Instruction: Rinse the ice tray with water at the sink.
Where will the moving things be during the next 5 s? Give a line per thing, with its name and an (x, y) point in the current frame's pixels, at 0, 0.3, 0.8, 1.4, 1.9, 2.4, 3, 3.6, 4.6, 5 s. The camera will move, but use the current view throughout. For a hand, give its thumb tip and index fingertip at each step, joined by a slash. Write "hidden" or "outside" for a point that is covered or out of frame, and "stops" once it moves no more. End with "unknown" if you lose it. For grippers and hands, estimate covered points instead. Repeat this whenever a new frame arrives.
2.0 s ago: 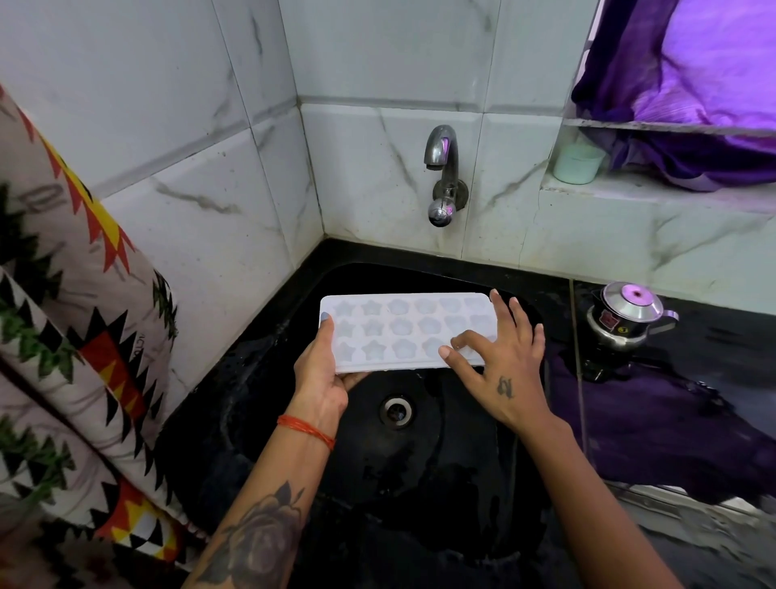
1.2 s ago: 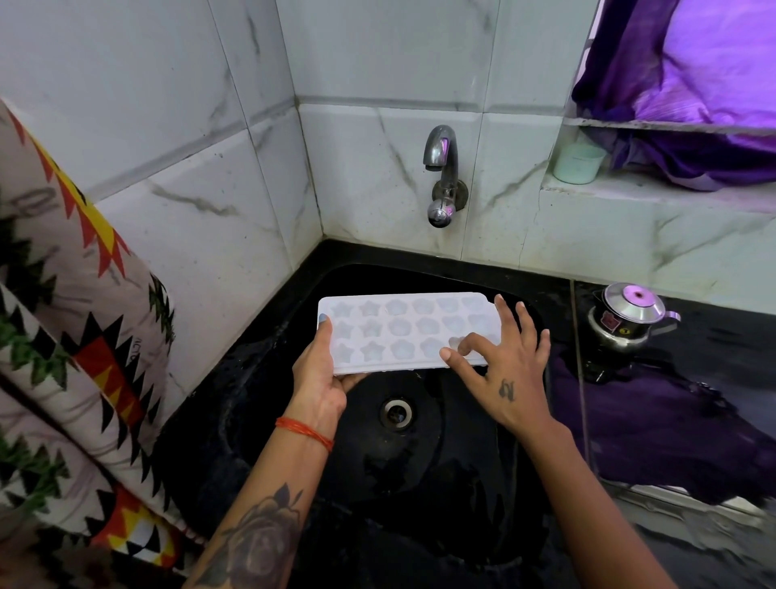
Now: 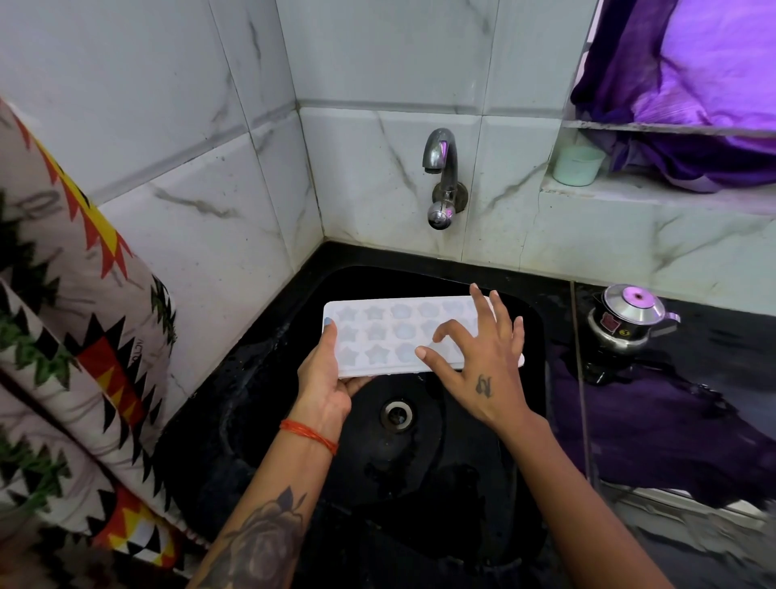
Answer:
right hand: (421, 345)/(434, 345) (420, 349)/(425, 359) (422, 349)/(423, 355) (422, 350)/(426, 358) (423, 351)/(435, 366) (401, 350)/(402, 357) (402, 352)/(407, 360) (402, 353)/(409, 363) (376, 359)/(382, 360) (375, 362)/(388, 367)

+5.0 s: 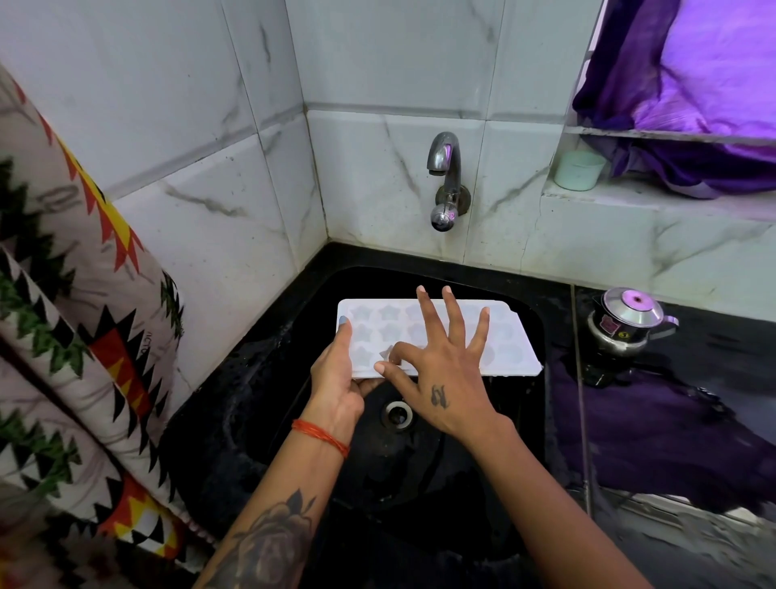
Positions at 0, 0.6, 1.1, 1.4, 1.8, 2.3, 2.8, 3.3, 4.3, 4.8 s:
white plastic ice tray: (434, 336) (435, 335) (435, 336) (435, 335) (438, 335) (439, 336) (431, 337) (431, 341) (415, 334) (419, 339)
left hand: (353, 316)/(369, 328) (353, 315)/(370, 326) (354, 316)/(371, 327) (354, 316)/(371, 324) (356, 315)/(376, 324) (357, 317)/(377, 325) (354, 322)/(368, 332) (351, 319)/(367, 329) (321, 311)/(350, 323) (326, 319)/(353, 331)
right hand: (378, 358)/(390, 364) (378, 356)/(390, 363) (380, 356)/(388, 361) (382, 352)/(389, 346) (363, 362)/(358, 359) (364, 366)/(362, 365) (437, 323)/(462, 295) (398, 333)/(424, 298) (410, 374)/(403, 334) (482, 339)/(496, 318)

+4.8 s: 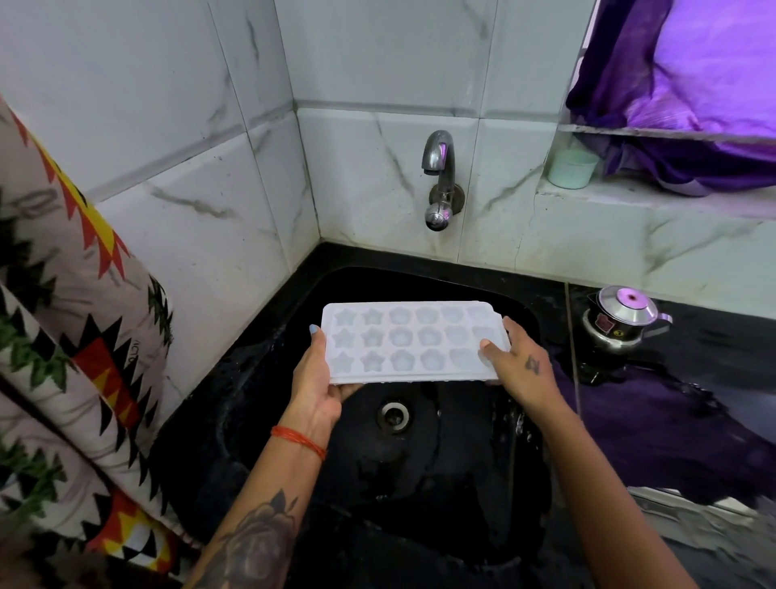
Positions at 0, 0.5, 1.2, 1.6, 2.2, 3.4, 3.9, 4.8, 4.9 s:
white plastic ice tray: (416, 341) (420, 341) (428, 317) (425, 315) (423, 313) (431, 311) (437, 314) (457, 347) (456, 350)
left hand: (321, 323)/(348, 334) (332, 335)/(355, 345) (358, 339)/(364, 341) (356, 343)/(362, 338) (357, 345)/(363, 336) (364, 358)/(349, 315) (366, 368)/(353, 321) (393, 370)/(369, 325) (388, 360)/(367, 323)
right hand: (480, 340)/(493, 319) (490, 338)/(491, 328) (492, 310)/(499, 293) (490, 308)/(498, 289) (493, 308)/(502, 291) (512, 318)/(513, 293) (522, 323)/(524, 293) (545, 365)/(545, 339) (543, 366)/(545, 341)

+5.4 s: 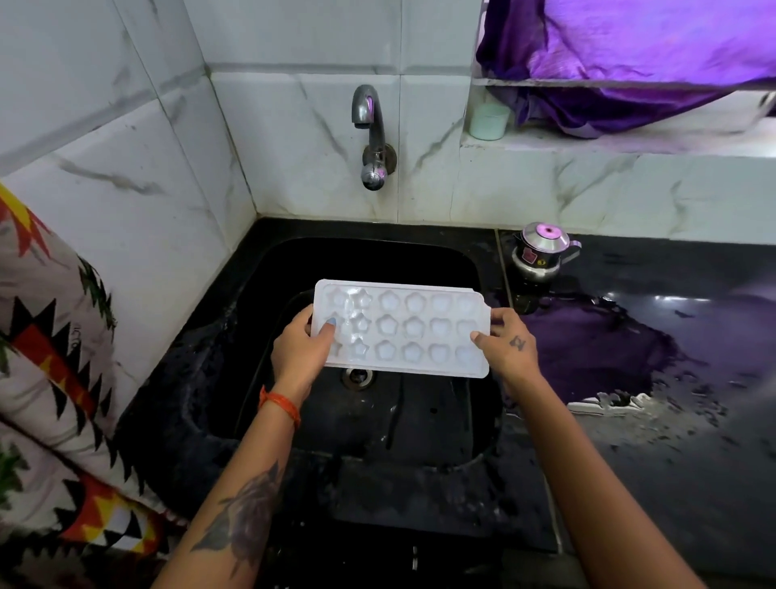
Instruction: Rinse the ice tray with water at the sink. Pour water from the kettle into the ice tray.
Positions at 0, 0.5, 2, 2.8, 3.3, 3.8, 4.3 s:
white plastic ice tray: (401, 328) (457, 354) (630, 404) stops
small steel kettle with lid: (541, 251) (541, 251) (541, 251) (541, 251) (542, 249) (548, 254) (587, 281)
left hand: (332, 318)/(326, 303) (377, 353)/(372, 336) (556, 373)/(519, 353) (559, 296)/(521, 274) (554, 274)/(509, 251) (555, 273)/(528, 252) (594, 304)/(562, 277)
right hand: (474, 332)/(483, 315) (527, 357)/(528, 343) (703, 375)/(704, 370) (594, 282)/(608, 265) (557, 245)/(568, 245) (560, 252)/(576, 264) (614, 266)/(615, 284)

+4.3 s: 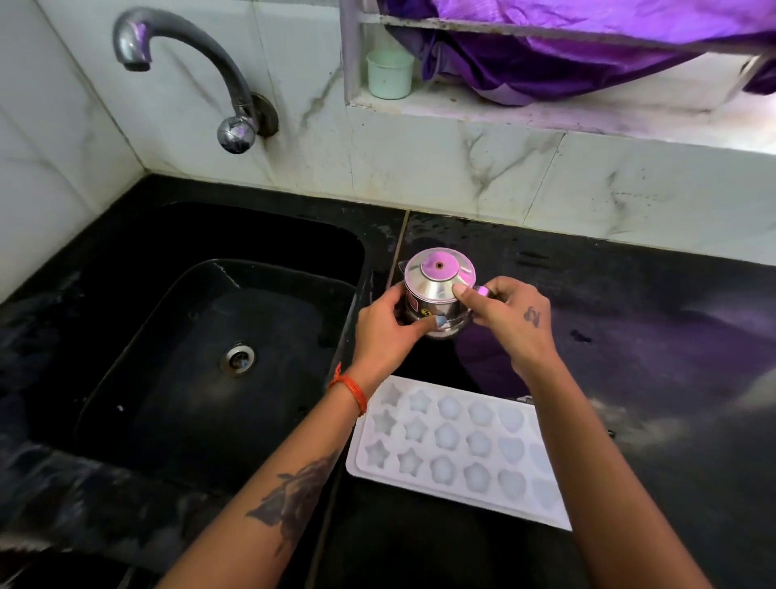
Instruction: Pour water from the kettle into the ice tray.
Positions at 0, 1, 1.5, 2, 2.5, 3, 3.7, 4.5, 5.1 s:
small steel kettle with lid: (439, 291) (473, 402) (468, 409) (465, 404) (480, 402) (496, 408) (506, 402) (535, 414) (552, 415)
left hand: (442, 321)/(420, 282) (485, 434)/(442, 397) (477, 437)/(446, 409) (473, 433)/(444, 405) (495, 431)/(451, 398) (509, 443)/(477, 415) (521, 432)/(482, 409) (546, 450)/(513, 422) (566, 448)/(525, 421)
right hand: (456, 280)/(468, 300) (487, 381)/(517, 406) (467, 383)/(502, 402) (463, 377)/(498, 394) (493, 381)/(520, 403) (495, 380)/(530, 401) (522, 382)/(549, 398) (538, 386)/(579, 414) (571, 396)/(593, 408)

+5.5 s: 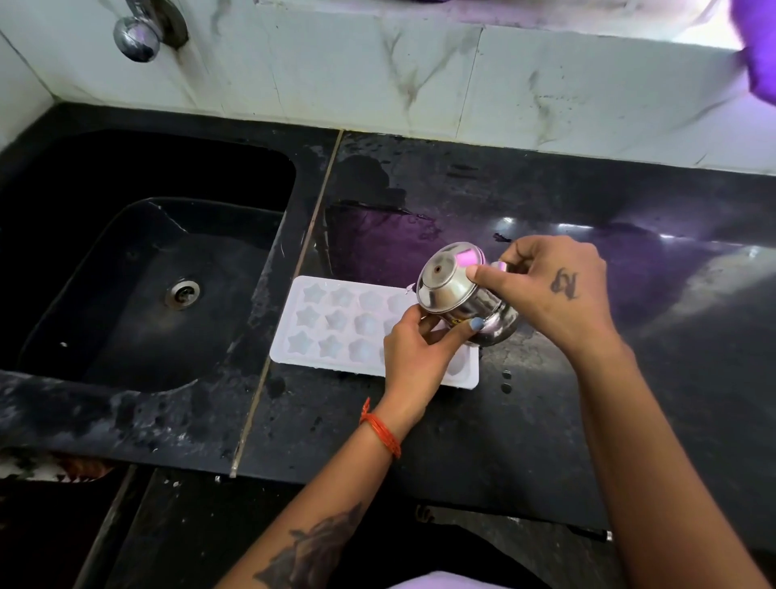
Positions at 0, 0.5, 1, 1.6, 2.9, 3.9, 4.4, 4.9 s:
small steel kettle with lid: (466, 291) (473, 293) (485, 290) (512, 297) (538, 307) (521, 292) (413, 293) (361, 296)
left hand: (478, 321)/(450, 306) (483, 326)/(462, 308) (498, 316)/(467, 301) (533, 326)/(498, 311) (543, 339)/(519, 322) (534, 321)/(504, 307) (433, 321)/(401, 303) (384, 326)/(364, 315)
right hand: (469, 258)/(494, 279) (470, 254)/(503, 279) (499, 262)/(521, 281) (511, 260)/(540, 281) (544, 274)/(572, 291) (541, 264)/(559, 282) (423, 261)/(446, 278) (350, 262)/(381, 278)

